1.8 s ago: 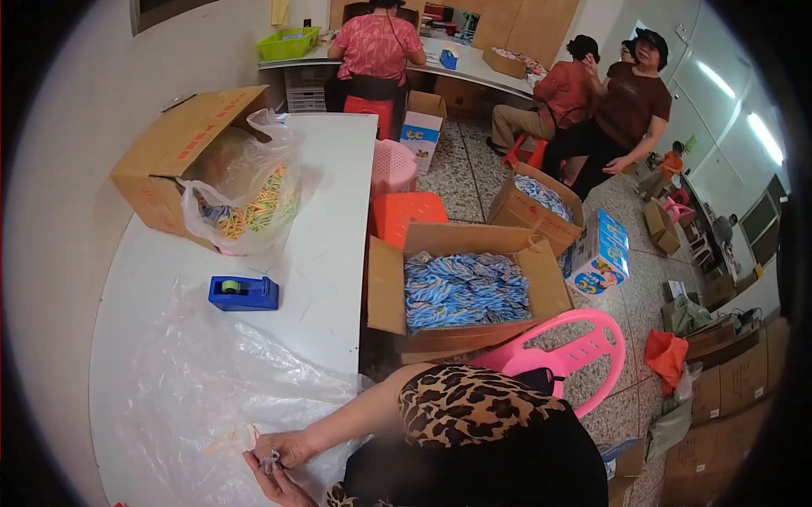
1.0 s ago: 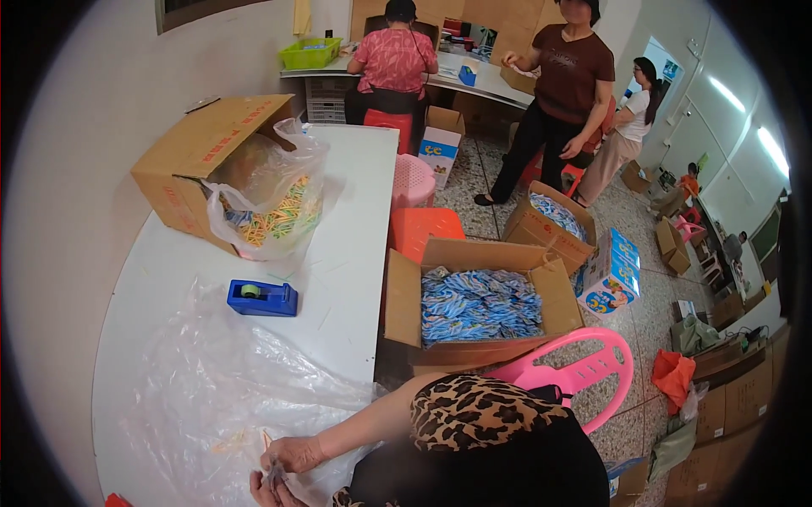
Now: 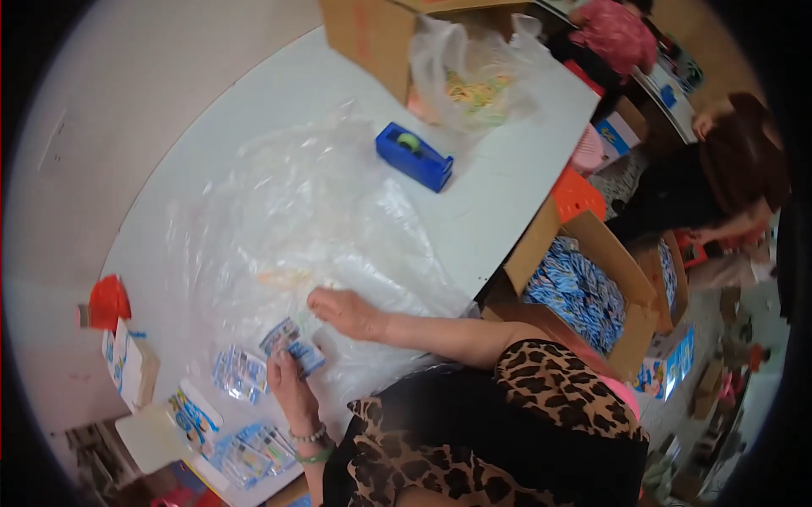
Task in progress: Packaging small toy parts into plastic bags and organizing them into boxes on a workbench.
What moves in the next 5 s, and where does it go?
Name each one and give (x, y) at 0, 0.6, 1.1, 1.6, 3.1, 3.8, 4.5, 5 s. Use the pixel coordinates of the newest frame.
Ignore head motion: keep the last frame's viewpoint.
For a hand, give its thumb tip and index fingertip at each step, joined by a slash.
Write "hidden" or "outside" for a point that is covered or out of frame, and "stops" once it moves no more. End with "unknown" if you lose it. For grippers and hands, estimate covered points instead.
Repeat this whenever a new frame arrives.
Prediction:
blue and clear plastic packet: (293, 347) (330, 337) (283, 362) (311, 355) (305, 348) (308, 366) (307, 357) (316, 344)
left hand: (282, 352)/(281, 337) (324, 343)/(324, 340) (298, 376)/(297, 369) (308, 356)/(312, 369) (292, 345)/(300, 339) (299, 369)/(305, 366) (302, 353)/(308, 352) (305, 340)/(311, 345)
right hand: (315, 312)/(314, 308) (331, 323)/(328, 319) (280, 414)/(273, 414) (325, 312)/(324, 314) (292, 335)/(292, 328) (346, 328)/(332, 315) (474, 100)/(469, 97) (460, 108)/(461, 106)

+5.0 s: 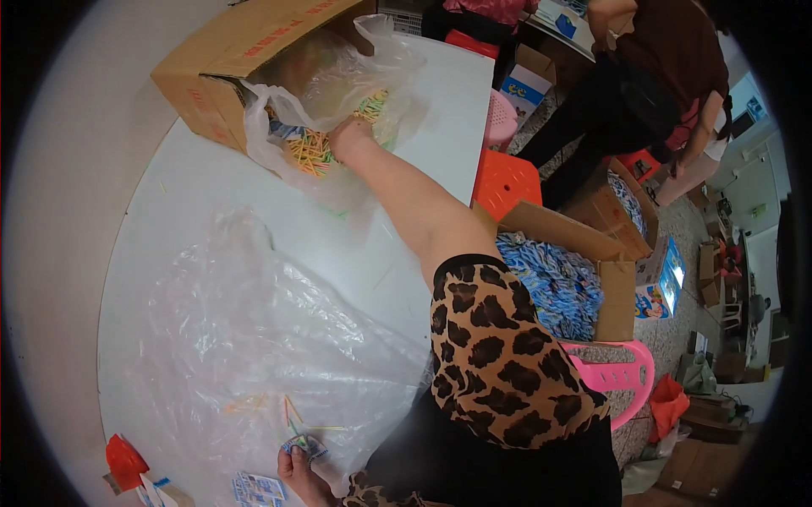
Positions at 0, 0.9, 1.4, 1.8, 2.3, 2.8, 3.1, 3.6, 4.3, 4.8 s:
blue and clear plastic packet: (304, 447) (305, 456) (307, 462) (311, 479) (317, 476) (311, 473) (311, 471) (316, 443) (304, 446) (305, 445)
bunch of colorful thin sticks: hidden hidden (399, 137) (298, 295) (290, 397) (289, 371) (290, 374) (288, 393) (286, 425) (278, 457)
left hand: (294, 448)/(301, 450) (290, 454)/(296, 454) (291, 468)/(291, 463) (295, 477)/(296, 477) (312, 481)/(308, 474) (312, 477)/(306, 470) (313, 477)/(306, 473) (322, 452)/(316, 449) (312, 458)/(305, 453) (315, 452)/(308, 449)
right hand: (342, 145)/(343, 141) (345, 132)/(346, 130) (378, 144)/(389, 141) (312, 305)/(313, 299) (301, 388)/(291, 385) (293, 368)/(293, 363) (296, 379)/(293, 376) (312, 436)/(309, 431) (277, 428)/(276, 427) (273, 459)/(268, 455)

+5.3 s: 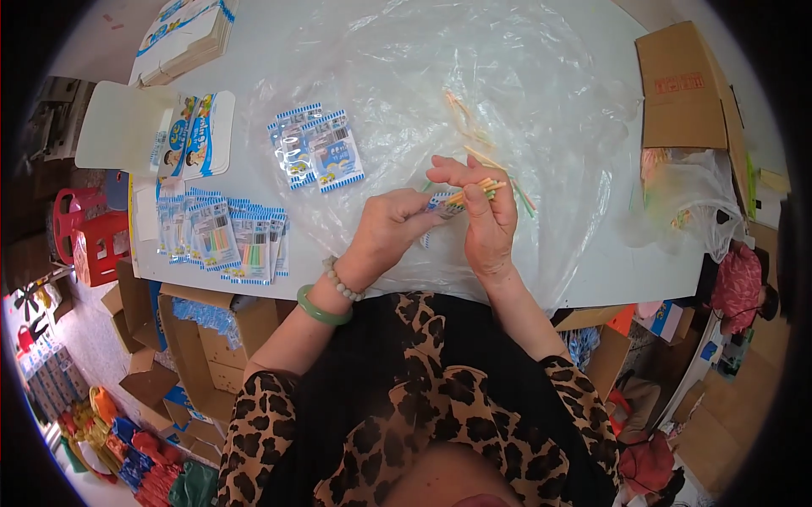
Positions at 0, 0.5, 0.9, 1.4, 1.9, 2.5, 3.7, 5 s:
blue and clear plastic packet: (441, 205) (432, 202) (427, 198) (420, 208) (417, 208) (405, 224) (393, 230) (243, 250)
blue and clear plastic packet: (335, 152) (335, 152) (335, 152) (335, 152) (335, 152) (335, 152) (335, 152) (378, 122)
bunch of colorful thin sticks: (475, 193) (452, 191) (459, 189) (420, 199) (427, 201) hidden hidden hidden
left hand: (437, 220)/(435, 214) (431, 211)/(439, 200) (421, 209)/(434, 195) (416, 220)/(422, 193) (421, 222)/(426, 207) (421, 224)/(426, 207) (389, 230)/(392, 221) (352, 202)/(346, 183)
right hand: (471, 185)/(460, 180) (440, 194)/(430, 179) (447, 210)/(443, 184) (440, 214)/(441, 203) (435, 210)/(434, 186) (427, 213)/(424, 203) (400, 232)/(392, 222) (409, 123)/(412, 111)

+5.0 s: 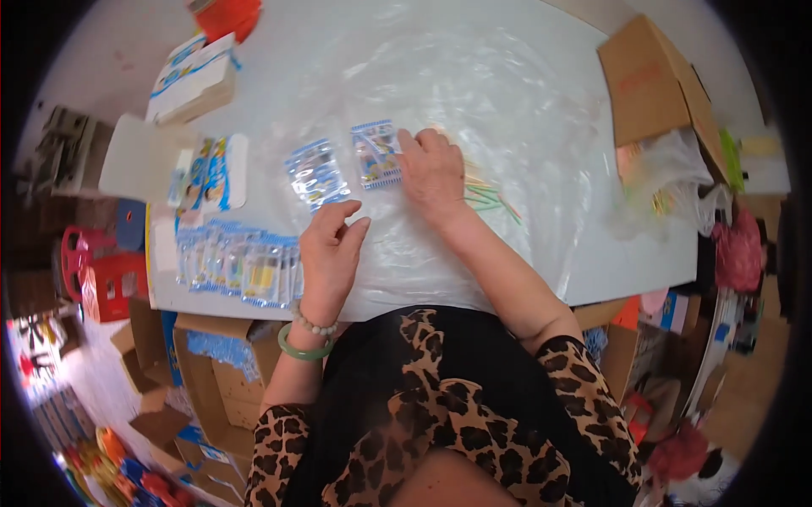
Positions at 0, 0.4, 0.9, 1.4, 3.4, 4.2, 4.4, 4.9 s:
blue and clear plastic packet: (378, 153) (406, 233) (418, 250) (405, 249) (419, 253) (422, 272) (419, 271) (420, 266)
handful of colorful thin sticks: hidden hidden hidden (639, 195) (454, 196) (462, 198) stops
left hand: (361, 224)/(354, 208) (408, 235)/(410, 228) (412, 248)/(406, 251) (400, 242)/(399, 245) (410, 255)/(407, 250) (415, 268)/(419, 264) (415, 266)/(418, 263) (414, 262)/(419, 258)
right hand: (404, 154)/(405, 144) (442, 231)/(442, 226) (639, 225)/(635, 224) (641, 198)/(644, 198) (479, 194)/(482, 182) (611, 214)/(610, 211) (612, 199)/(612, 201) (572, 180)/(572, 178)

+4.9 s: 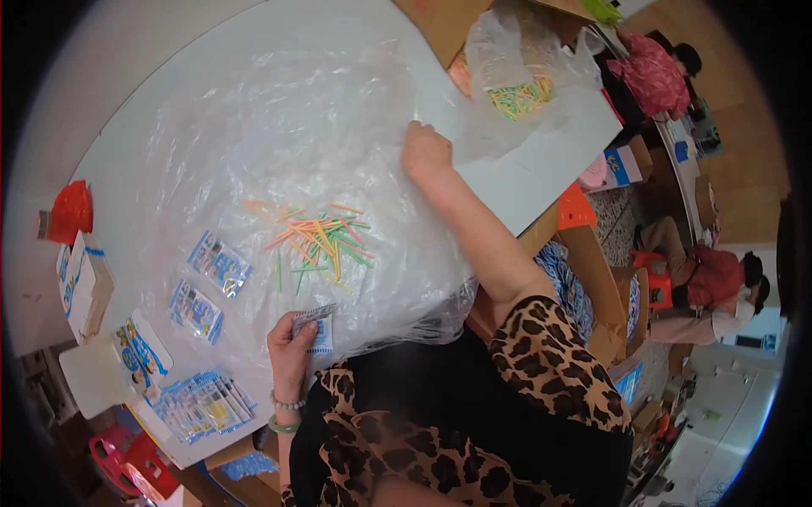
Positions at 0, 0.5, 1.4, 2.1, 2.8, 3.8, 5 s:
blue and clear plastic packet: (317, 327) (312, 329) (318, 322) (324, 307) (304, 304) (286, 308) (305, 314)
handful of colorful thin sticks: (321, 236) (321, 236) (326, 228) (308, 232) hidden (310, 283) (271, 292)
left hand: (313, 326)/(314, 319) (308, 328)/(306, 321) (320, 326)/(319, 321) (314, 321)/(309, 317) (300, 318)/(299, 308) (280, 322)/(273, 314) (297, 312)/(301, 316)
right hand: (413, 138)/(414, 134) (474, 129)/(474, 129) (353, 202)/(359, 196) (311, 216)/(310, 213) (297, 310)/(292, 302) (299, 301)/(294, 290) (257, 293)/(260, 285)

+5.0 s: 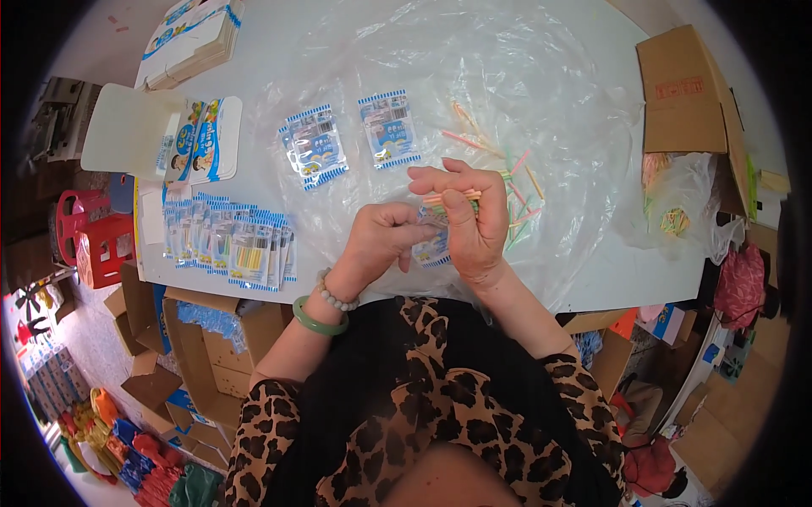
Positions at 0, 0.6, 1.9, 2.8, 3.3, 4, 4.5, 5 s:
blue and clear plastic packet: (431, 236) (427, 211) (220, 220) (214, 239) stops
blue and clear plastic packet: (390, 128) (390, 128) (394, 126) (462, 280) stops
handful of colorful thin sticks: (452, 198) (430, 202) hidden hidden hidden hidden hidden hidden
small bunch of colorful thin sticks: (518, 203) (518, 203) (518, 203) (518, 203) (497, 185) (484, 155) (520, 212) (523, 209)
left hand: (432, 229)/(429, 235) (417, 215)/(432, 205) (214, 219)/(200, 209) (446, 270)/(449, 268) (431, 279)/(442, 274) (440, 279)/(438, 277) stops
right hand: (452, 190)/(456, 184) (436, 222)/(431, 194) (405, 135)/(428, 107) (494, 227)/(508, 209) (491, 194)/(487, 150) (489, 162)/(490, 157) (528, 206)/(527, 201) (532, 216)/(535, 213)

